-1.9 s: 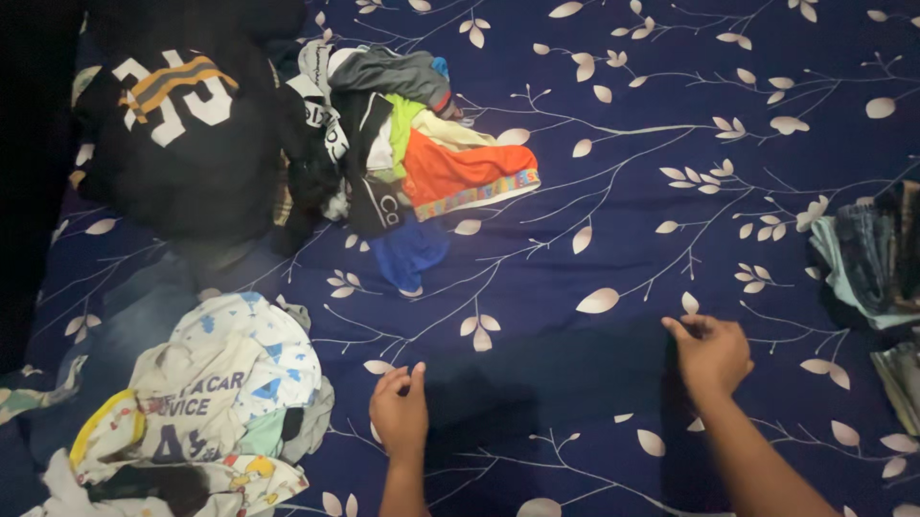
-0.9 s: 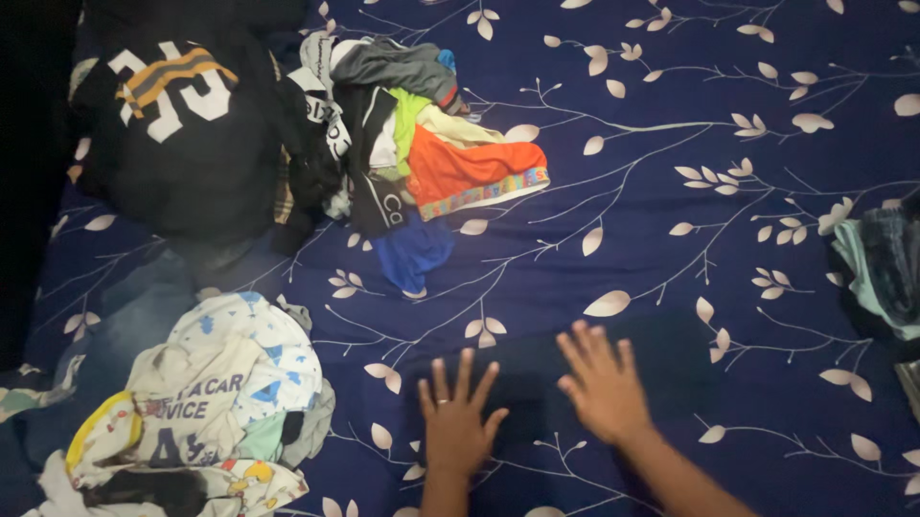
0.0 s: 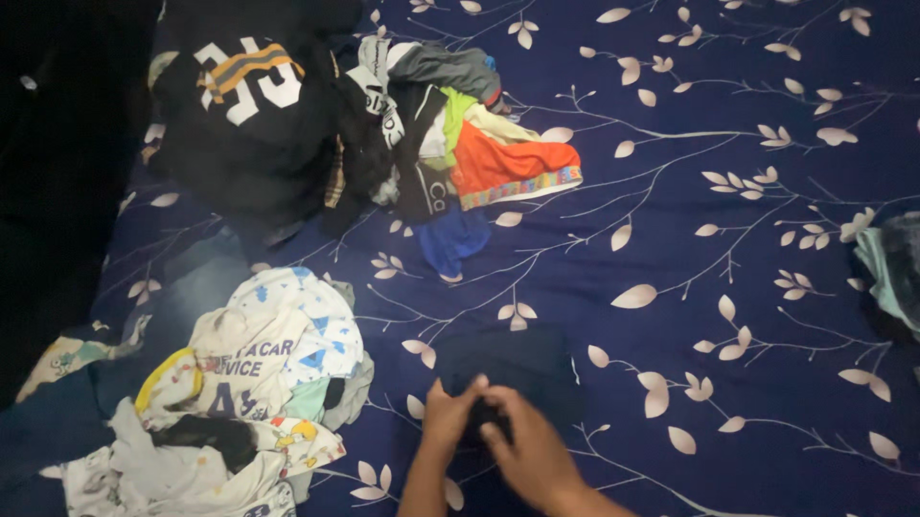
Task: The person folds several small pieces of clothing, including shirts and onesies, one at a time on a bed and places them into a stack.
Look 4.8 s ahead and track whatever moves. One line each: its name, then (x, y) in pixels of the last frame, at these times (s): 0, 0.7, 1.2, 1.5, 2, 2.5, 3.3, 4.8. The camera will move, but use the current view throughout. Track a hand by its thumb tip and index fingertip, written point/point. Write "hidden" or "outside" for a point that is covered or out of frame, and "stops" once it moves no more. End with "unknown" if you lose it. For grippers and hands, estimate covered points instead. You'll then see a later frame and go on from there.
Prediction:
navy shirt with white star logo: (506, 379) (498, 385) (500, 374) (505, 384) (506, 386) (496, 380) (545, 369) (555, 421)
left hand: (469, 371)/(467, 376) (558, 426)/(561, 406) (541, 412)/(523, 401) (462, 395)/(439, 400) (451, 411)/(434, 411) (484, 413)/(454, 353) (523, 373)/(509, 356) (516, 354)/(509, 350)
right hand: (485, 427)/(488, 388) (555, 338)/(556, 330) (554, 327)/(557, 322) (558, 329)/(560, 324) (559, 325)/(561, 319) (529, 385)/(543, 332) (563, 477)/(544, 461) (585, 341)/(591, 343)

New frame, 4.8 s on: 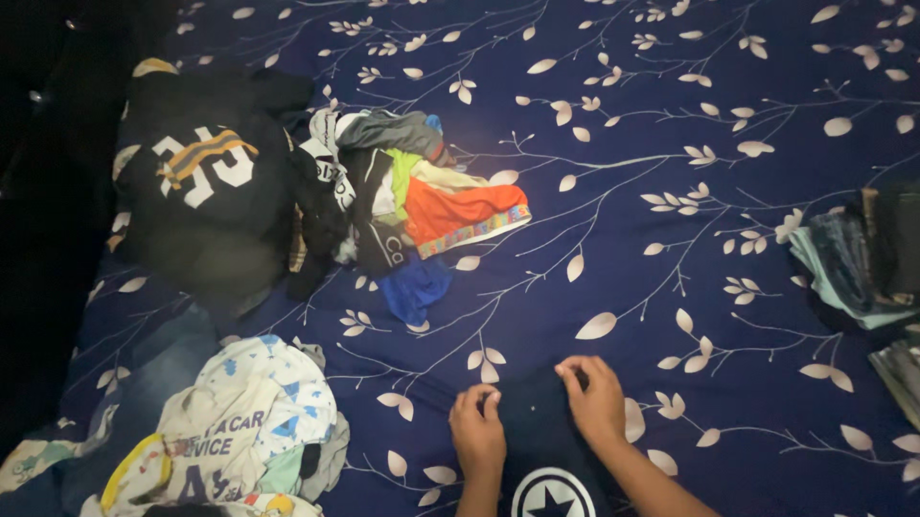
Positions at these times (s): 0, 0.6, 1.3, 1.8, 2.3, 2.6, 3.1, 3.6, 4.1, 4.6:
navy shirt with white star logo: (543, 452) (545, 439) (559, 429) (662, 384) outside outside outside outside outside outside
left hand: (496, 392)/(489, 389) (543, 446)/(527, 407) (534, 426)/(483, 394) (630, 406)/(577, 330) outside/(834, 364) outside outside outside outside outside
right hand: (559, 368)/(565, 368) (547, 435)/(545, 391) (599, 419)/(593, 369) (738, 380)/(746, 289) outside outside unknown

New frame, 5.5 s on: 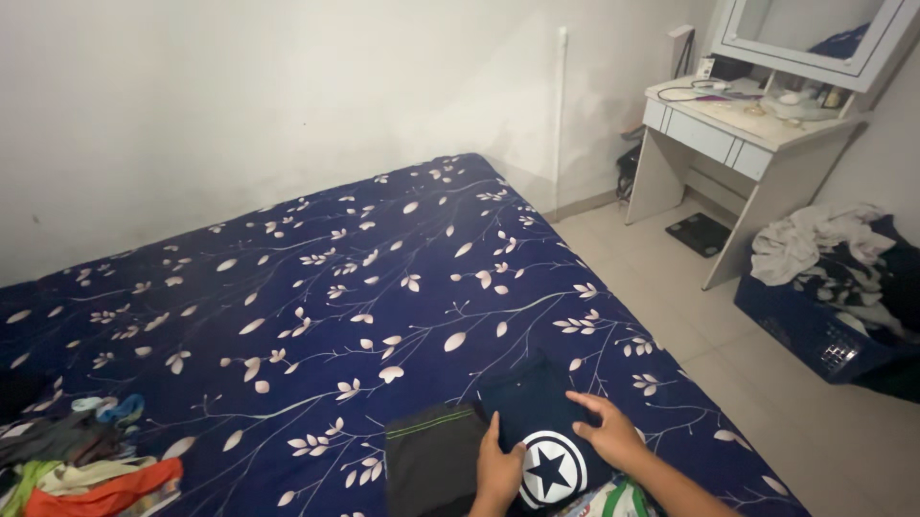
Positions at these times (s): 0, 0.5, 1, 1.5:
navy shirt with white star logo: (540, 435) (533, 420) (551, 414) (559, 404)
left hand: (521, 444)/(492, 412) (494, 464)/(472, 432) (562, 473)/(544, 446) (559, 456)/(547, 434)
right hand: (575, 428)/(567, 393) (528, 457)/(519, 412) (555, 458)/(535, 416) (556, 446)/(542, 404)

